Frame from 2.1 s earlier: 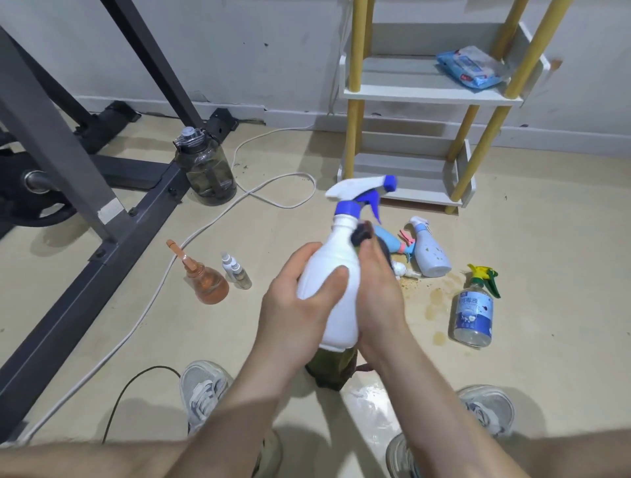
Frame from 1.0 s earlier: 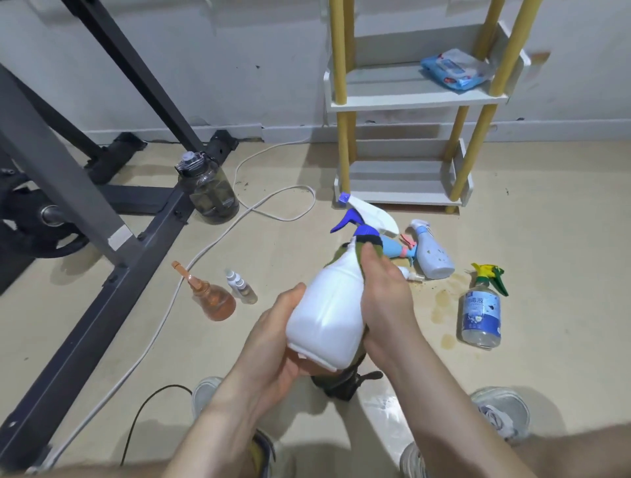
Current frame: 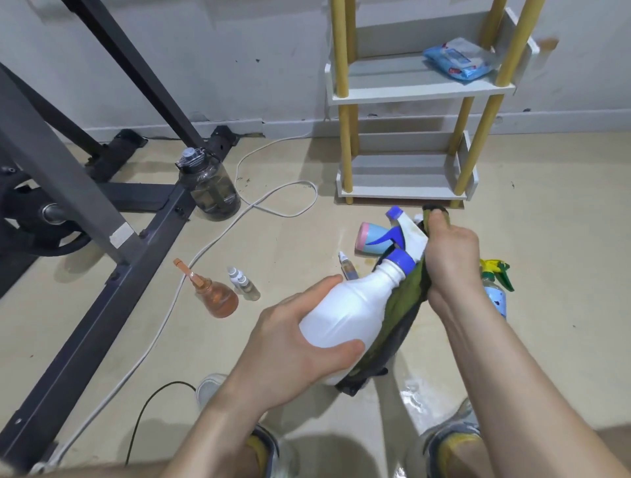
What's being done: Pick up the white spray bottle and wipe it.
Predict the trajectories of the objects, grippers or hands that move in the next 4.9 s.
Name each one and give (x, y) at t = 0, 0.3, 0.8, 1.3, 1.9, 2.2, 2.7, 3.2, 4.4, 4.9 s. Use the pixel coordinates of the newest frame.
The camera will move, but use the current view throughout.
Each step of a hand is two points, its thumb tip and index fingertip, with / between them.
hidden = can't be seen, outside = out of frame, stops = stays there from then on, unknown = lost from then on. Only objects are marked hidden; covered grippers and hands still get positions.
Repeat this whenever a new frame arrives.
white spray bottle with blue trigger: (360, 306) (345, 283) (294, 250) (246, 257) (280, 276) (283, 283) (276, 313) (242, 286) (252, 293) (248, 273)
green and gray cloth: (399, 310) (359, 352) (317, 334) (286, 304) (297, 342) (307, 317) (298, 312) (262, 285) (295, 336) (270, 336)
left hand: (364, 350)/(352, 279) (359, 307)/(330, 262) (307, 269)/(292, 257) (265, 279)/(251, 224) (272, 276)/(261, 262) (271, 308)/(285, 255) (283, 286)/(276, 299) (238, 259)/(241, 263) (233, 265)/(239, 264) (238, 253)/(231, 256)
right hand: (434, 209)/(417, 238) (380, 234)/(357, 245) (303, 259)/(317, 240) (264, 227)/(273, 221) (273, 272)/(298, 249) (287, 268)/(285, 279) (288, 263)/(273, 282) (266, 289)/(260, 285) (272, 281)/(269, 290) (279, 301)/(273, 318)

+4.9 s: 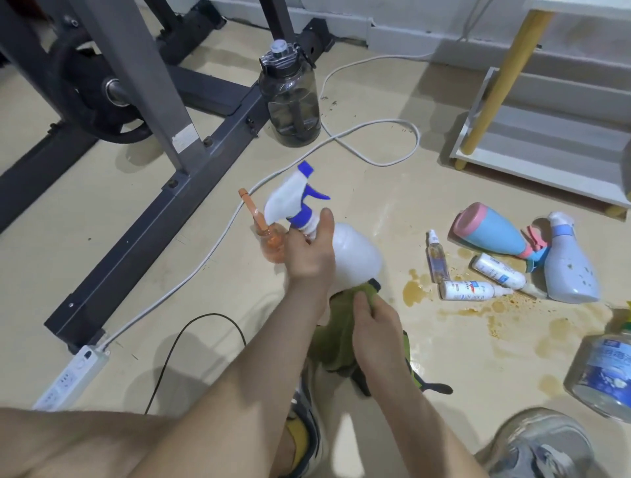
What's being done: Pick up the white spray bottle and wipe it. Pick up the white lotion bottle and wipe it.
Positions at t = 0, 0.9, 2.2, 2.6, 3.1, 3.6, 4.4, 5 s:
white spray bottle with blue trigger: (333, 244) (295, 256) stops
green and gray cloth: (343, 333) (364, 323) (480, 359) (474, 355) (568, 385) (620, 447) outside outside
white lotion bottle: (472, 290) (472, 290) (472, 290) (476, 294) (602, 323) outside outside outside
left hand: (326, 214)/(318, 216) (294, 257)/(291, 257) (456, 292)/(448, 278) (473, 306)/(460, 302) (604, 341)/(604, 307) outside outside outside
right hand: (363, 291)/(350, 311) (377, 291)/(363, 297) (536, 324)/(534, 314) (513, 305)/(499, 296) (603, 313)/(604, 300) outside outside outside

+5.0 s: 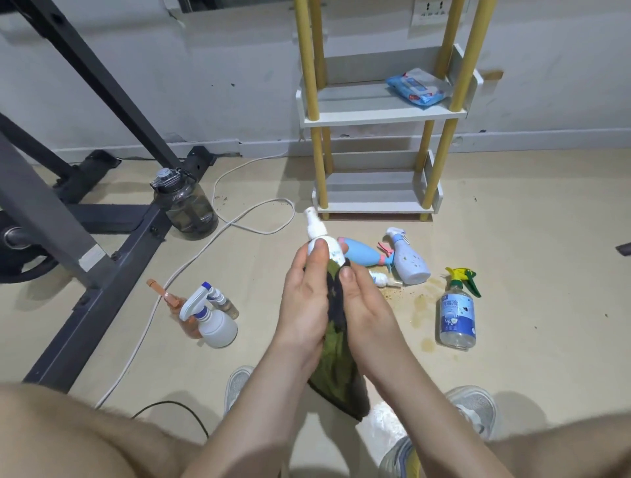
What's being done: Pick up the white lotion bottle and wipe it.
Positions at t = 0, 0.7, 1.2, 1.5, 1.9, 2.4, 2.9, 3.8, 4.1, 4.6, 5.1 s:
green and gray cloth: (337, 340) (360, 335) (350, 337) (340, 348) (325, 332) (322, 325) (316, 345) (338, 335) (328, 333) (323, 318) (338, 363)
white lotion bottle: (325, 251) (359, 257) (364, 261) (331, 279) (325, 283) (330, 295) (318, 307) (356, 286) (334, 289) (340, 318) (320, 303)
left hand: (329, 245)/(349, 249) (374, 275)/(356, 244) (352, 254)/(357, 247) (356, 261)/(342, 265) (289, 236)/(326, 255) (283, 229)/(308, 228) (268, 240)/(290, 254) (331, 271)/(339, 251) (298, 239)/(317, 242) (295, 249)/(323, 252) (330, 260)/(320, 266)
right hand: (340, 263)/(318, 268) (377, 253)/(348, 249) (369, 253)/(335, 255) (335, 269)/(319, 274) (327, 286)/(330, 271) (324, 312)/(327, 289) (318, 324)/(324, 299) (366, 271)/(346, 297) (343, 282)/(337, 305) (338, 289)/(338, 338) (346, 294)/(324, 274)

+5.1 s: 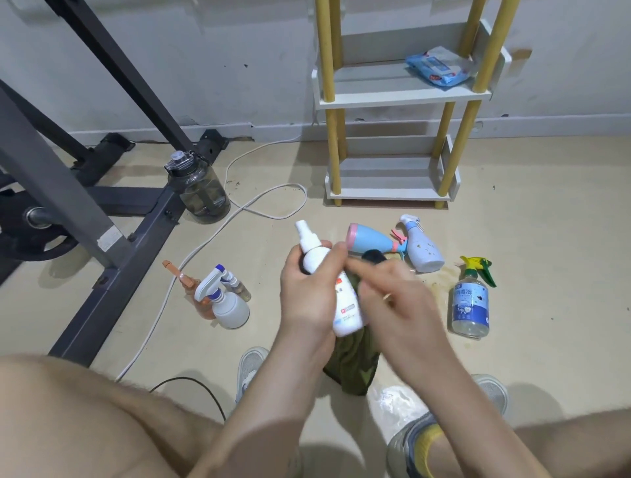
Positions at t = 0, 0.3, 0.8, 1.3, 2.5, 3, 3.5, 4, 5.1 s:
green and gray cloth: (353, 345) (376, 337) (381, 338) (364, 320) (381, 300) (386, 346) (361, 330) (367, 345) (371, 316)
white lotion bottle: (335, 286) (353, 283) (355, 269) (355, 280) (410, 253) (350, 293) (349, 269) (363, 264) (366, 276)
left hand: (346, 243)/(336, 249) (361, 229)/(366, 247) (331, 258)/(312, 245) (362, 286)/(366, 268) (379, 311)/(389, 287) (341, 258)/(327, 279) (356, 283)/(342, 270) (364, 283)/(343, 255) (364, 277)/(345, 300)
right hand: (363, 277)/(341, 256) (372, 261)/(336, 269) (384, 247)/(372, 261) (369, 257)/(373, 232) (378, 263)/(386, 266) (363, 282)/(357, 283) (375, 262)/(353, 255) (369, 274)/(343, 271) (385, 243)/(377, 225)

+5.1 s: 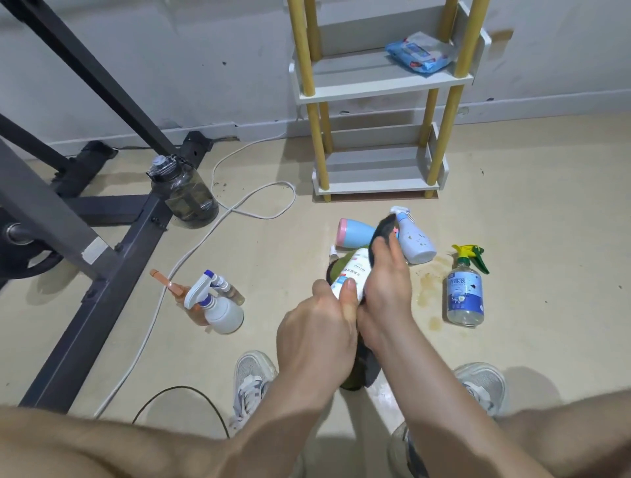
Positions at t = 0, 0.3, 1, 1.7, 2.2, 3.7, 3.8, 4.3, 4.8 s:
green and gray cloth: (360, 315) (362, 318) (361, 290) (342, 268) (337, 357) (326, 313) (324, 316) (329, 340) (335, 324)
white lotion bottle: (352, 275) (347, 273) (265, 228) (321, 274) (345, 247) (307, 269) (306, 270) (318, 268) (328, 265)
left hand: (349, 277)/(332, 301) (346, 272)/(335, 295) (243, 230)/(274, 242) (334, 281)/(320, 289) (334, 260)/(324, 224) (283, 217)/(287, 242) (281, 217)/(285, 240) (311, 225)/(306, 247) (340, 232)/(331, 255)
right hand: (370, 240)/(360, 222) (359, 246)/(361, 221) (409, 213)/(395, 209) (321, 238)/(325, 217) (349, 240)/(321, 246) (312, 252)/(296, 263) (312, 245)/(295, 269) (302, 301)/(297, 314) (317, 300)/(322, 289)

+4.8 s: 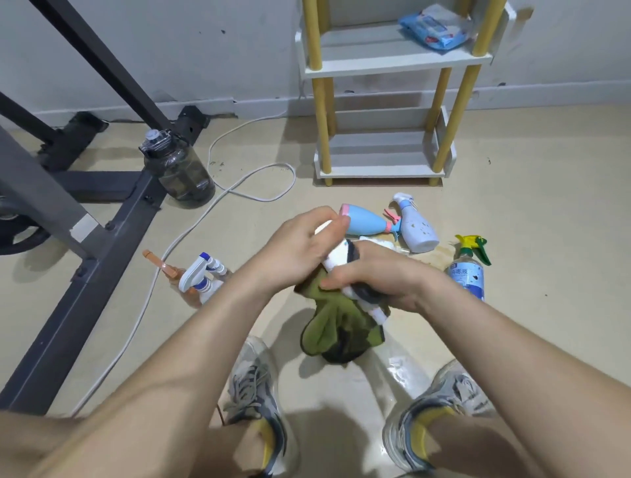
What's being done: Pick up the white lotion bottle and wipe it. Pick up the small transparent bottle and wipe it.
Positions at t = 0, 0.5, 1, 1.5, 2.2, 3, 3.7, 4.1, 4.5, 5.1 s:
green and gray cloth: (340, 313) (359, 314) (361, 317) (361, 323) (361, 283) (301, 276) (312, 295) (320, 292) (344, 290) (353, 268)
white lotion bottle: (335, 251) (335, 261) (337, 258) (328, 258) (301, 240) (287, 212) (257, 274) (248, 294) (242, 294) (242, 294)
left hand: (350, 217)/(338, 241) (326, 254)/(331, 251) (321, 251)/(336, 225) (331, 216)/(330, 216) (308, 235)/(305, 211) (241, 186)/(249, 177) (229, 296)/(234, 293) (224, 309)/(234, 295) (289, 260)/(293, 262) (343, 244)/(336, 257)
right hand: (322, 288)/(327, 277) (335, 297)/(349, 278) (347, 293)/(358, 276) (348, 280)/(353, 263) (361, 215)/(361, 217) (305, 158)/(292, 198) (320, 256)/(306, 265) (335, 253)/(320, 269) (379, 254)/(349, 257) (392, 228)/(368, 237)

